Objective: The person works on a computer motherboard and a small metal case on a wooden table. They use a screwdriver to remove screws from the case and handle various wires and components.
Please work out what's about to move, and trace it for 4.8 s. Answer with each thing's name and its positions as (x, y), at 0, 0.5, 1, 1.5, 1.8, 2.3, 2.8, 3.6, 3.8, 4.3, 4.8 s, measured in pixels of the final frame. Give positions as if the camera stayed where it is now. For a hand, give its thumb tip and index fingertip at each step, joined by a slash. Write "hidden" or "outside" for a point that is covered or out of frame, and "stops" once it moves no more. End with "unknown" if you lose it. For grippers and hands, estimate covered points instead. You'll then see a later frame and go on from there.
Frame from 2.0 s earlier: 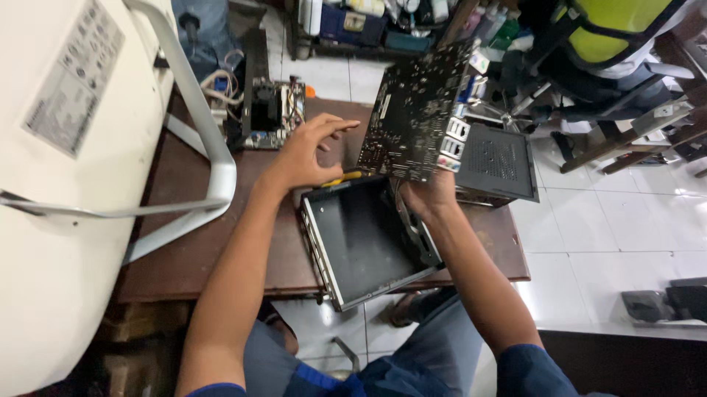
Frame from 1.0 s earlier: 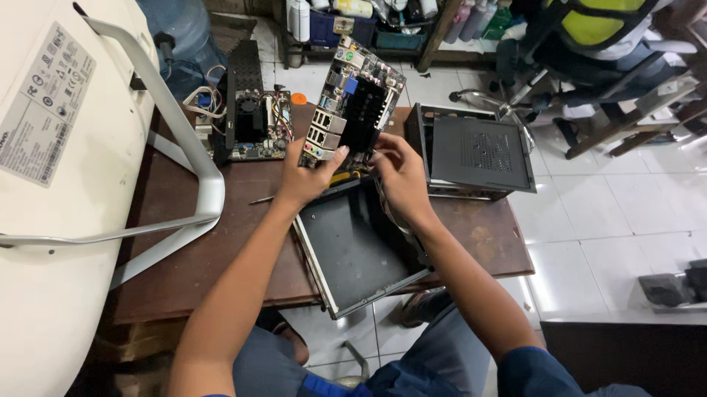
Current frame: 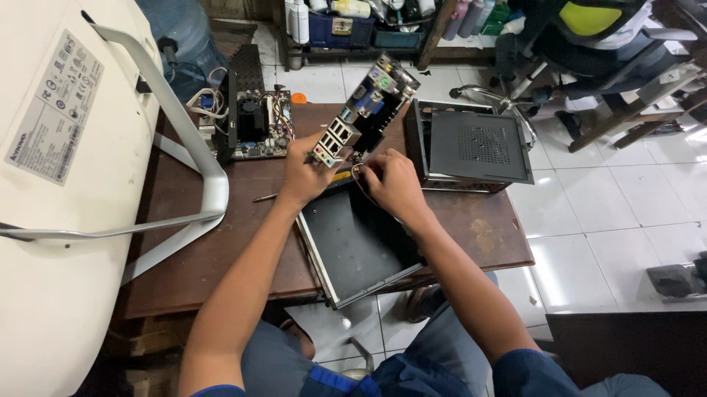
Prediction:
motherboard with black heatsink: (367, 112) (344, 89) (324, 77) (319, 84) (307, 87) (284, 97) (254, 93) (235, 100) (235, 100) (241, 90) (283, 109)
bundle of thin colored wires: (369, 195) (371, 195) (373, 208) (382, 251) (366, 225) stops
left hand: (349, 145)/(343, 154) (324, 135)/(317, 139) (317, 129)/(302, 134) (317, 126)/(297, 129) (308, 118)/(292, 126) (291, 119)/(279, 123) (257, 100)/(230, 109) (236, 99)/(216, 102) (224, 105)/(209, 113) (233, 104)/(214, 108) (286, 124)/(277, 125)
right hand: (361, 170)/(363, 169) (367, 159)/(368, 169) (363, 159)/(373, 174) (358, 250)/(353, 251) (342, 188)/(349, 189) stops

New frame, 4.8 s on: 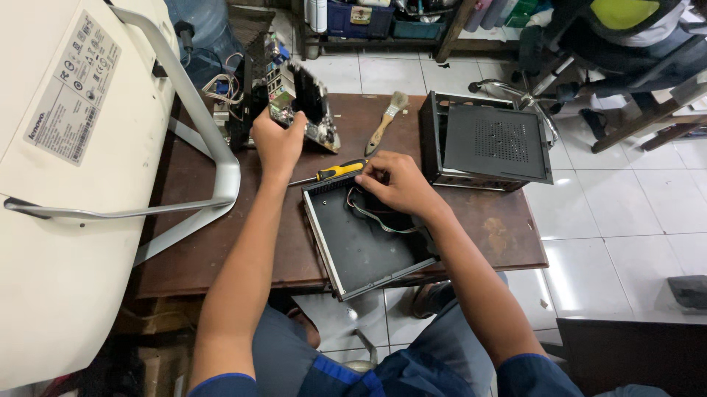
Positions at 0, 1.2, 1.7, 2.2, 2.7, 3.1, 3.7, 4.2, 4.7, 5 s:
motherboard with black heatsink: (298, 97) (309, 111) stops
yellow and black screwdriver: (324, 174) (324, 174) (324, 174) (324, 174) (324, 174) (324, 174) (307, 170) (399, 128) (487, 96) (488, 94)
left hand: (301, 112)/(292, 113) (286, 133)/(272, 141) (283, 131)/(269, 135) (286, 131)/(267, 123) (272, 117)/(252, 103) (290, 145)/(287, 144) (268, 176)/(266, 173) (330, 156)/(336, 149) (377, 153)/(377, 151) (362, 159)/(365, 163)
right hand: (359, 181)/(366, 182) (359, 183)/(367, 184) (359, 182)/(366, 184) (360, 182)/(365, 184) (358, 178)/(363, 181) (375, 157)/(381, 155) (396, 149)/(403, 147) (425, 113)/(410, 106) (482, 73)/(491, 76) (484, 67)/(490, 68)

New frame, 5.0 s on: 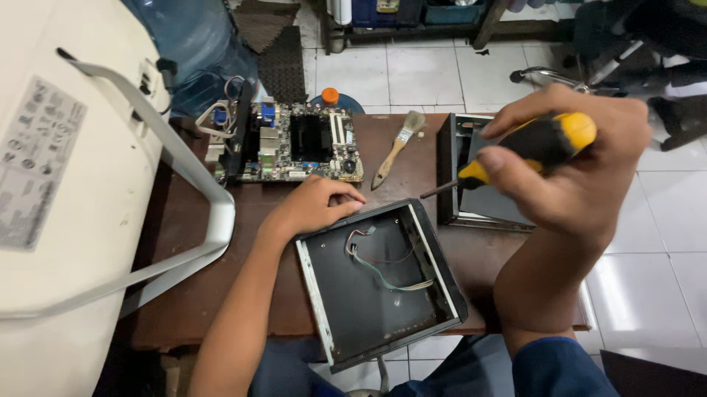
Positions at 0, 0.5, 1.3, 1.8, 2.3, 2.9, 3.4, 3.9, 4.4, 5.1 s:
open black metal case tray: (378, 281) (378, 281) (378, 281) (378, 281) (379, 286) (374, 291) (382, 293) (368, 285) (363, 281) (361, 274)
yellow and black screwdriver: (492, 165) (472, 184) (430, 167) (411, 172) (436, 169) (464, 175) (454, 181) (474, 191) (443, 225) (402, 246)
bundle of thin colored wires: (376, 271) (376, 271) (387, 279) (406, 309) (364, 283) stops
left hand: (359, 204)/(363, 205) (355, 199)/(359, 197) (376, 278)/(381, 262) (395, 308)/(408, 271) (370, 221)/(389, 195) (350, 224)/(398, 205) (392, 243)/(413, 219) (346, 222)/(346, 220) (359, 224)/(362, 197) (343, 221)/(342, 200)
right hand: (480, 145)/(492, 139) (455, 168)/(473, 158) (414, 183)/(420, 164) (417, 180)/(411, 156) (441, 179)/(445, 153) (475, 184)/(490, 157) (467, 190)/(481, 159) (484, 195)/(491, 168) (463, 228)/(477, 209) (412, 265)/(407, 235)

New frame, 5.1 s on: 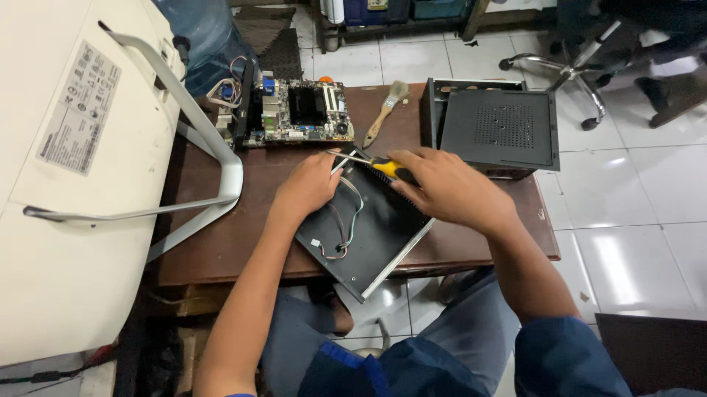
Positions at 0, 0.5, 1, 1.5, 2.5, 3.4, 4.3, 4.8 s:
yellow and black screwdriver: (386, 167) (399, 196) (399, 197) (401, 197) (399, 200) (403, 193) (401, 195) (397, 193)
right hand: (395, 183)/(391, 163) (404, 210)/(405, 191) (404, 212)/(406, 191) (406, 211)/(407, 190) (406, 213)/(405, 193) (414, 204)/(418, 195) (414, 195)/(408, 198) (405, 204)/(396, 191)

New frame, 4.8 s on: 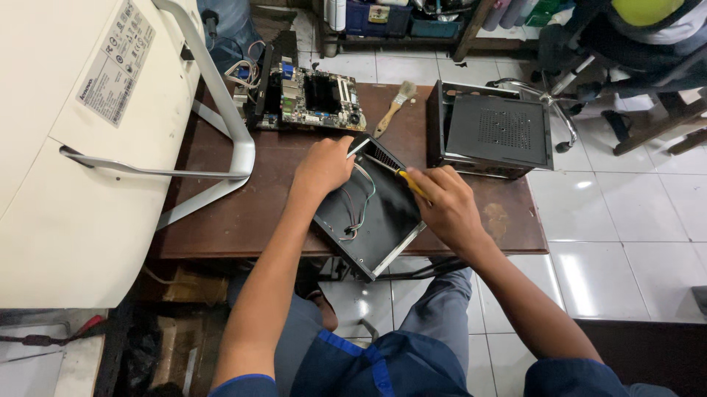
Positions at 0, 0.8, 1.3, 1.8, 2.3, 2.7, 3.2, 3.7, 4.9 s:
yellow and black screwdriver: (409, 179) (407, 181) (408, 185) (405, 177) (403, 181) (404, 180) (407, 183) (409, 176) (402, 192)
right hand: (414, 190)/(408, 176) (419, 184)/(415, 177) (426, 186)/(420, 182) (416, 190)/(416, 178) (409, 197)/(415, 175) (408, 197)/(412, 174) (416, 189)/(420, 169) (416, 185)/(421, 172) (364, 156)/(373, 151)

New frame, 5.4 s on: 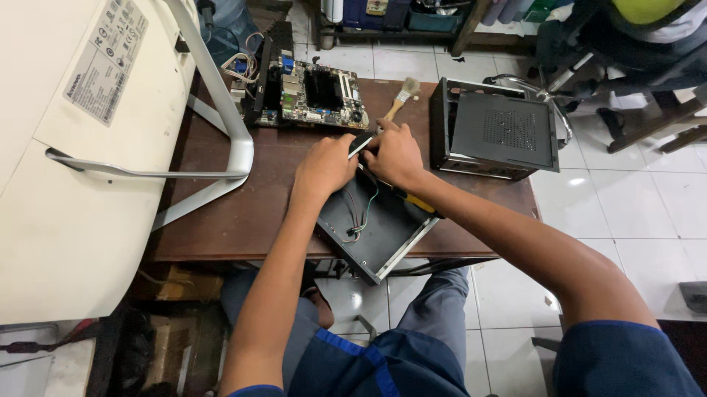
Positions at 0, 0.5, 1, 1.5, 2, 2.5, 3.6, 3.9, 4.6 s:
yellow and black screwdriver: (413, 200) (413, 200) (413, 200) (409, 191) (409, 192) (409, 192) (409, 192) (409, 192) (376, 233)
right hand: (366, 153)/(365, 152) (371, 147)/(378, 144) (408, 140)/(414, 139) (416, 204)/(417, 189) (396, 241)/(400, 237) (395, 237)/(390, 234) (399, 144)/(397, 145) (410, 161)/(409, 159) (384, 247)/(382, 228)

